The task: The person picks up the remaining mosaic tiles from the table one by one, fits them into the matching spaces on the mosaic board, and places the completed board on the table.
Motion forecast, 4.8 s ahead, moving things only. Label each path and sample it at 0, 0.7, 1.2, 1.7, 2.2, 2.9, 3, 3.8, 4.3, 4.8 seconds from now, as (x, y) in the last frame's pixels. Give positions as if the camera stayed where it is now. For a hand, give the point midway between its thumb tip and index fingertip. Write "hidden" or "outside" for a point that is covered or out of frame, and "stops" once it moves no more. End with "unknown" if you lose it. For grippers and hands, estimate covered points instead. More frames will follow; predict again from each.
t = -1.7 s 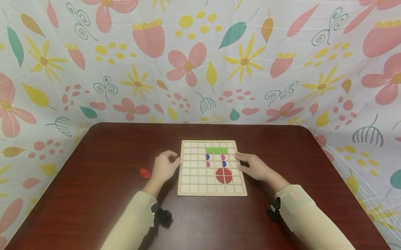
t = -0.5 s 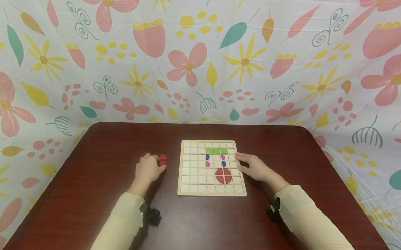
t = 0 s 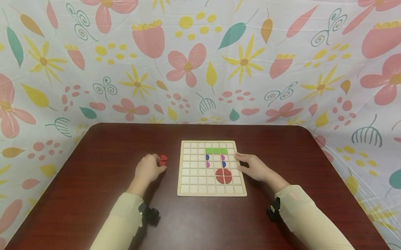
wooden mosaic grid board: (211, 167) (211, 167) (211, 167) (210, 167) (210, 162) (209, 158) stops
red quarter-circle tile: (163, 163) (167, 160) (176, 159) (185, 162) (189, 161) (193, 158) (195, 158) (198, 159) (198, 160) (202, 161)
left hand: (169, 165) (175, 160) (184, 159) (192, 162) (196, 160) (199, 156) (200, 156) (204, 157) stops

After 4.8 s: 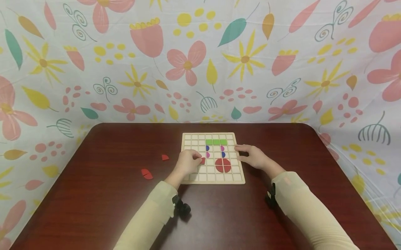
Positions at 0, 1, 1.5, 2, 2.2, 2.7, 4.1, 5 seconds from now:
red quarter-circle tile: (165, 157) (165, 157) (165, 157) (165, 157) (165, 157) hidden (166, 158) (174, 157)
left hand: (208, 158) (208, 157) (205, 156) (198, 156) (194, 156) (186, 155) (174, 159) (184, 157)

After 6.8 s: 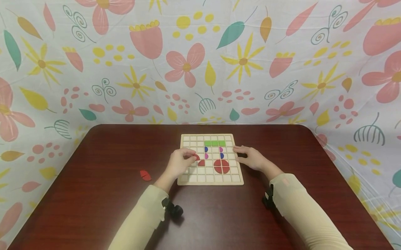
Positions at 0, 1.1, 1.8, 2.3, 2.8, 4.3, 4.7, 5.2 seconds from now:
red quarter-circle tile: (197, 158) (203, 161) (205, 163) (207, 165) stops
left hand: (202, 155) (209, 157) (211, 159) (213, 160) (215, 163) (214, 162) (213, 162) (208, 163)

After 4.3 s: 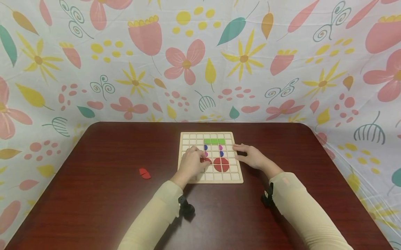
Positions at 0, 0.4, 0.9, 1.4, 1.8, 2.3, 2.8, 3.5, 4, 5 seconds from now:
left hand: (214, 161) (213, 160) (208, 161) (199, 160) (193, 159) (184, 159) (178, 159) (167, 157) (158, 156) (152, 170)

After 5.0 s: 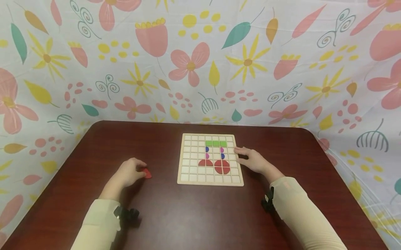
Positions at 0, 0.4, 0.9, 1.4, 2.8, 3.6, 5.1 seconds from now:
red quarter-circle tile: (145, 171) (145, 172) (145, 172) (147, 171) (157, 165) (164, 162) (184, 167)
left hand: (153, 170) (153, 172) (153, 172) (154, 171) (164, 163) (171, 159) (189, 167)

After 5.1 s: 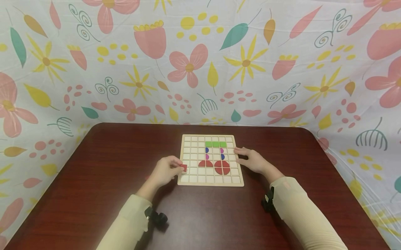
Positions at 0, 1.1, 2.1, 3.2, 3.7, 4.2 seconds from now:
red quarter-circle tile: (184, 168) (194, 170) (199, 170) (205, 170) stops
left hand: (189, 168) (200, 169) (206, 169) (210, 171) stops

